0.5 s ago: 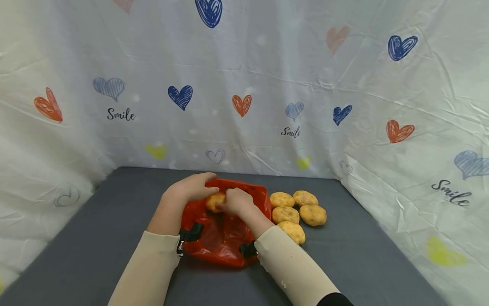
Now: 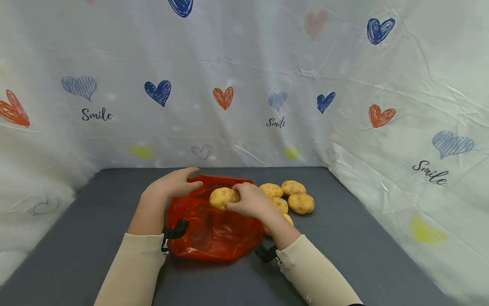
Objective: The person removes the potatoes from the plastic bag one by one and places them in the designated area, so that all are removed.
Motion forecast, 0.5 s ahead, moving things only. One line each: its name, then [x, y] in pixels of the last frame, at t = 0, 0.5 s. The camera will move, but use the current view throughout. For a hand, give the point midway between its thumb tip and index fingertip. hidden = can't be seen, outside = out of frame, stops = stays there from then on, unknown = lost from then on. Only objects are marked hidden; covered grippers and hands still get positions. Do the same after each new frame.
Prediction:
yellow potato: [224, 199] [295, 202]
right hand: [227, 201] [298, 203]

